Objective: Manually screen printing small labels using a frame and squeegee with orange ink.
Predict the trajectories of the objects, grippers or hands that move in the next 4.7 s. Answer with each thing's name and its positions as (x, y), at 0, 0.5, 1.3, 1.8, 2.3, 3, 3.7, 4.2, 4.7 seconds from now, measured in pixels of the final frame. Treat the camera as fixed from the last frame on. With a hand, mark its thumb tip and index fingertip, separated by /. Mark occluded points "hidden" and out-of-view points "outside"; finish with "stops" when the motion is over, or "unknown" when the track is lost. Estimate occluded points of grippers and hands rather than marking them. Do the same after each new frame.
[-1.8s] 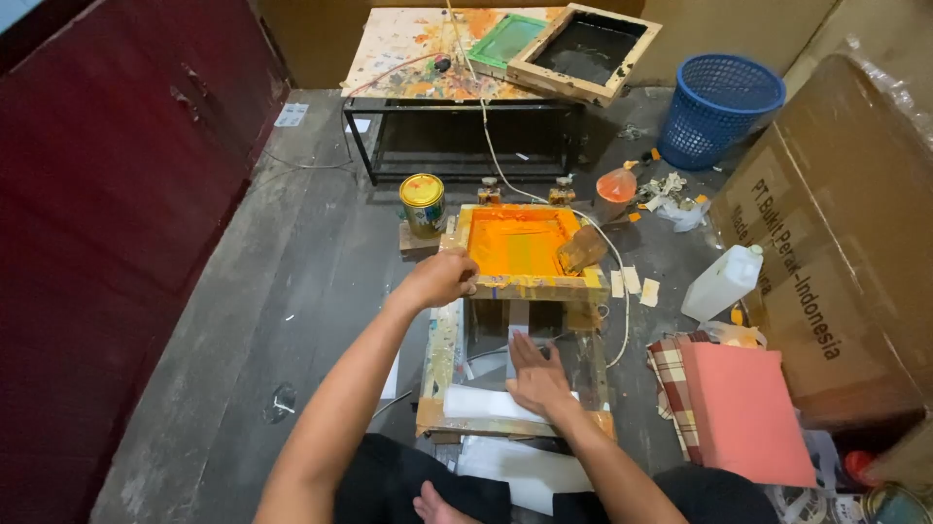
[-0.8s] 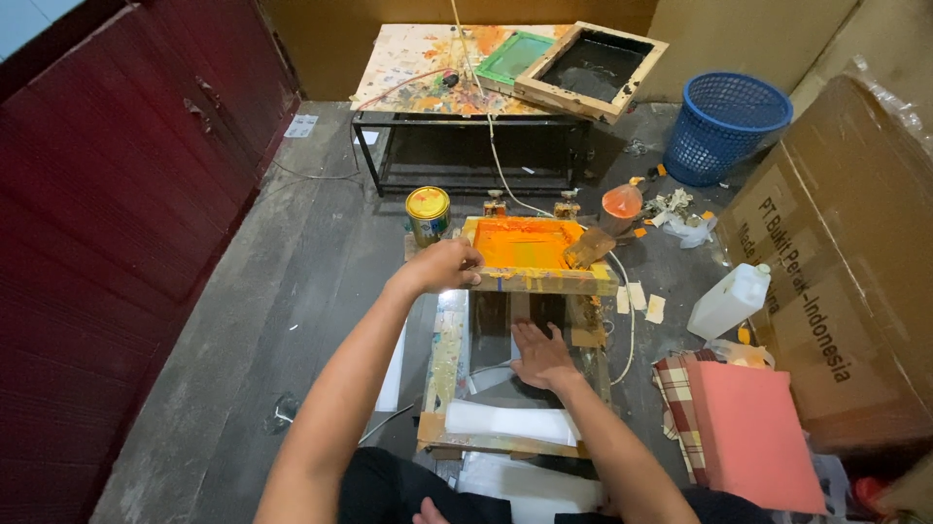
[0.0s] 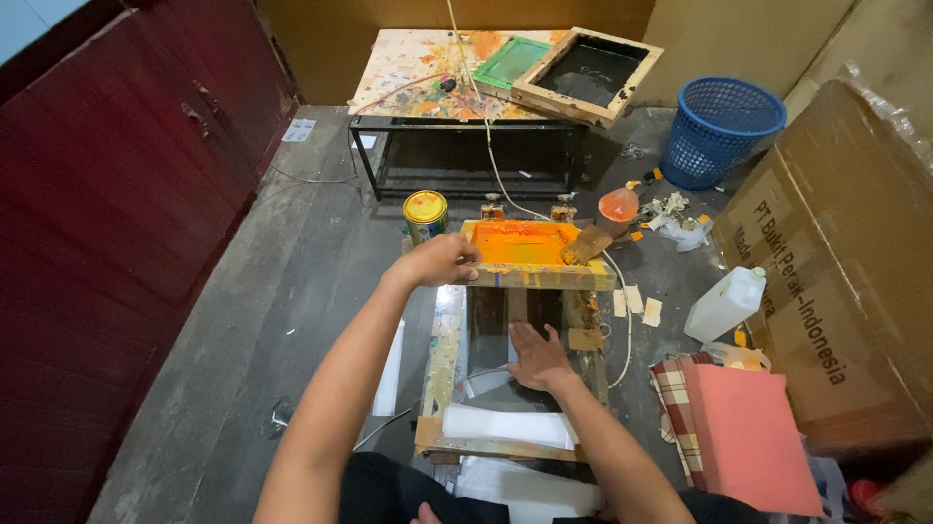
wooden screen printing frame with orange ink: (531, 253) (530, 253) (534, 248) (535, 245) (534, 246) (528, 272) (521, 301) stops
small wooden squeegee: (588, 246) (588, 246) (588, 246) (588, 246) (588, 246) (588, 246) (588, 246) (563, 321) (533, 297)
left hand: (472, 274)/(472, 268) (473, 278)/(475, 270) (476, 268)/(477, 260) (474, 262)/(476, 255) (475, 264)/(477, 257) (468, 311)/(473, 298) (471, 365)/(472, 355) (469, 378)/(474, 362) (503, 342)/(516, 309)
right hand: (509, 361)/(512, 326) (511, 366)/(512, 331) (517, 387)/(516, 346) (518, 386)/(517, 346) (519, 387)/(516, 345) (527, 420)/(516, 380) (571, 386)/(569, 380) (569, 334)/(596, 327) (550, 328)/(554, 318)

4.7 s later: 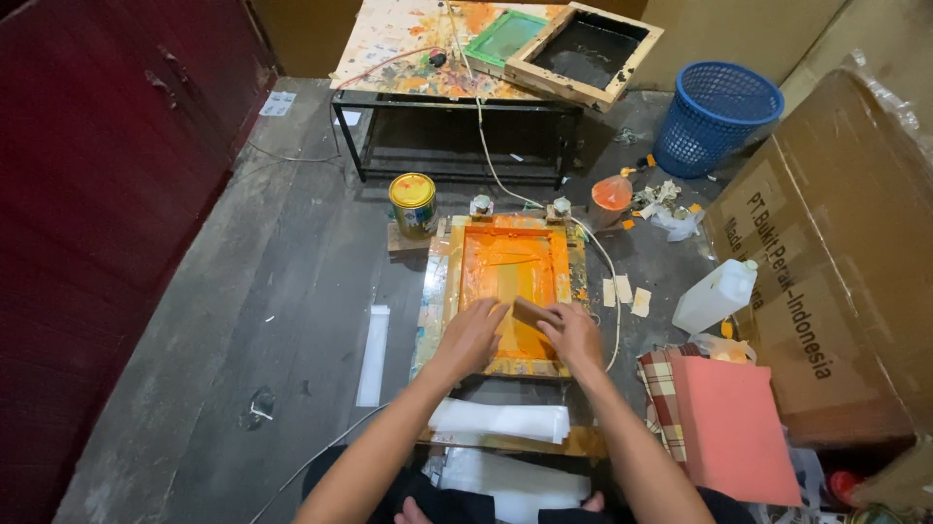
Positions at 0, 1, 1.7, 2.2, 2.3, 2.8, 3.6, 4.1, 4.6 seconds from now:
small wooden squeegee: (535, 314) (510, 304) (510, 327) (506, 255) (509, 255) (508, 314) (509, 301) (509, 250) (511, 308)
left hand: (495, 339)/(508, 306) (502, 315)/(498, 312) (499, 333)/(498, 325) (497, 264)/(501, 260) (497, 266)/(502, 263) (497, 320)/(497, 318) (496, 309)/(499, 302) (498, 263)/(501, 258) (499, 317)/(499, 316)
right hand: (543, 324)/(547, 313) (518, 312)/(510, 307) (524, 343)/(516, 331) (515, 266)/(508, 263) (517, 266)/(509, 263) (520, 321)/(508, 315) (522, 307)/(514, 306) (519, 266)/(513, 257) (526, 317)/(511, 303)

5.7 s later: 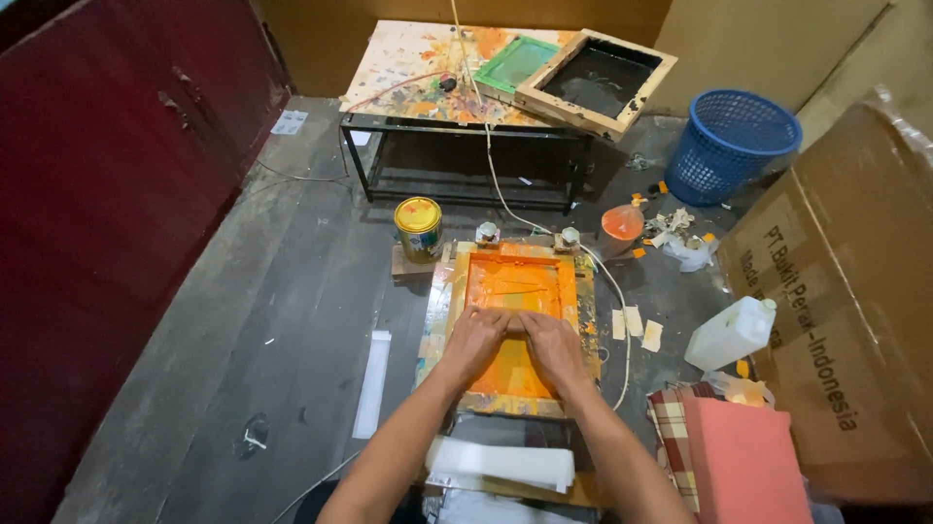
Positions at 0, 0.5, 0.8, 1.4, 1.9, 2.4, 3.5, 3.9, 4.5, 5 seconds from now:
small wooden squeegee: (515, 322) (514, 321) (515, 367) (524, 418) (518, 333) (513, 313) (521, 402) (518, 323) (518, 330) (524, 400)
left hand: (506, 332)/(506, 324) (502, 328)/(503, 325) (504, 380)/(500, 376) (513, 429)/(510, 428) (508, 342)/(512, 334) (501, 315)/(506, 313) (512, 410)/(510, 402) (506, 330)/(511, 324) (508, 334)/(510, 334) (509, 404)/(513, 400)
right hand: (530, 335)/(522, 317) (529, 331)/(518, 315) (532, 379)/(521, 364) (534, 425)/(530, 411) (532, 342)/(521, 327) (523, 326)/(513, 307) (522, 410)/(520, 411) (523, 331)/(516, 317) (526, 339)/(518, 327) (527, 409)/(517, 403)

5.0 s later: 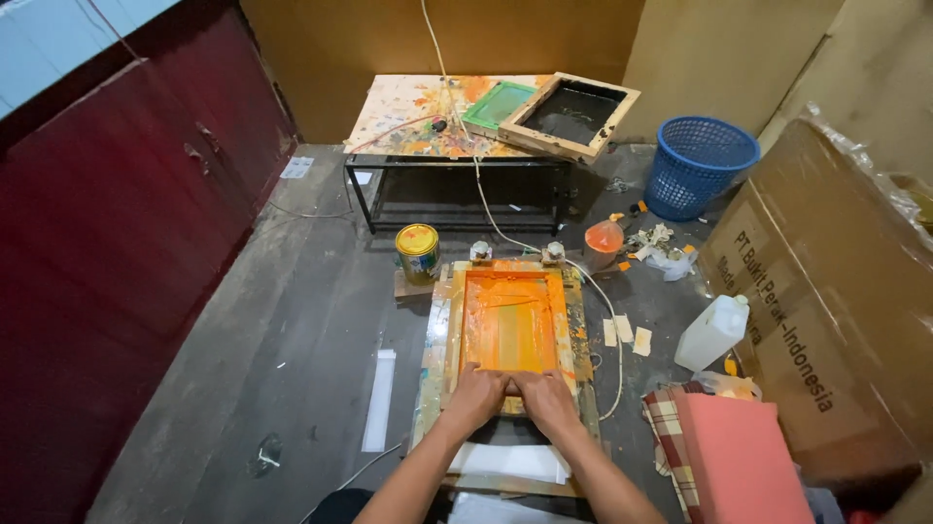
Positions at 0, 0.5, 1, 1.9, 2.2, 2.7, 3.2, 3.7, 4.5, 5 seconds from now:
small wooden squeegee: (512, 383) (511, 353) (503, 305) (515, 395) (516, 396) (504, 324) (502, 317) (508, 387) (507, 331) (502, 308)
left hand: (499, 390)/(503, 386) (503, 363)/(507, 348) (494, 312)/(500, 301) (507, 403)/(507, 401) (513, 407)/(513, 396) (477, 356)/(500, 318) (491, 323)/(497, 314) (494, 400)/(494, 396) (498, 338)/(500, 330) (493, 308)/(496, 305)
right hand: (514, 387)/(505, 384) (522, 365)/(514, 359) (511, 310)/(500, 298) (521, 401)/(519, 402) (521, 402)/(518, 405) (509, 333)/(500, 322) (511, 320)/(501, 312) (519, 390)/(513, 394) (516, 337)/(504, 327) (512, 317)/(502, 303)

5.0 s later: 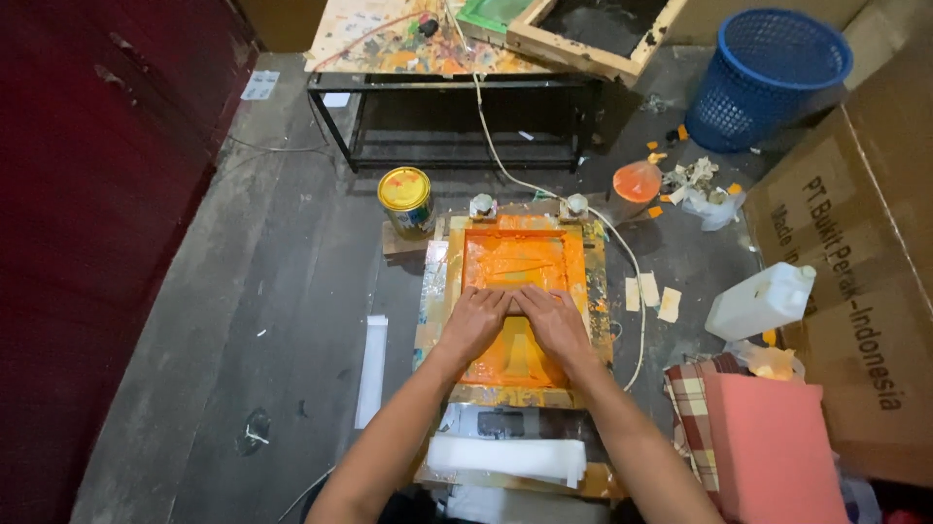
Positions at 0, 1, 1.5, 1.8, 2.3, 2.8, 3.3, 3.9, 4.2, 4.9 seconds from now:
small wooden squeegee: (515, 301) (528, 387) (517, 294) (515, 308) (525, 375) (527, 393) (575, 342) (583, 347) (585, 349) (582, 328)
left hand: (503, 304)/(506, 299) (516, 411)/(524, 402) (504, 304)/(510, 296) (504, 315)/(508, 304) (512, 394)/(518, 382) (510, 429)/(517, 398) (468, 424)/(464, 384) (466, 419)/(469, 397) (473, 424)/(469, 404) (469, 411)/(461, 396)
right hand: (527, 311)/(514, 292) (548, 423)/(536, 411) (525, 308)/(516, 300) (523, 319)/(515, 304) (539, 396)/(530, 385) (548, 422)/(535, 412) (576, 370)/(588, 376) (586, 371)/(602, 361) (586, 375)/(605, 361) (540, 462)/(533, 446)

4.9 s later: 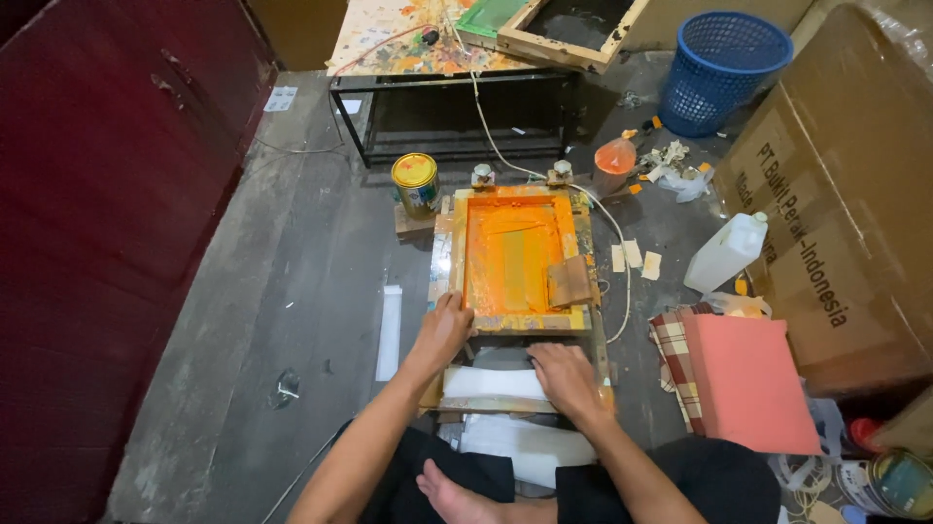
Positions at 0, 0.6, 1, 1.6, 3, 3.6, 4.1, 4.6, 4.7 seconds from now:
translucent white label strip: hidden hidden (514, 317) (506, 377) (344, 317) (355, 298) stops
left hand: (474, 334)/(467, 322) (470, 317)/(465, 305) (470, 303)/(463, 297) (467, 308)/(464, 298) (344, 313)/(356, 323) (360, 302)/(362, 304) (363, 302)/(359, 298) (358, 301)/(355, 297) (374, 313)/(376, 310)
right hand: (534, 365)/(529, 354) (513, 331)/(519, 334) (514, 333)/(513, 340) (543, 397)/(539, 386) (329, 363)/(322, 359) (346, 342)/(340, 336) (369, 346)/(369, 350) (430, 351)/(422, 338) (484, 350)/(474, 341)

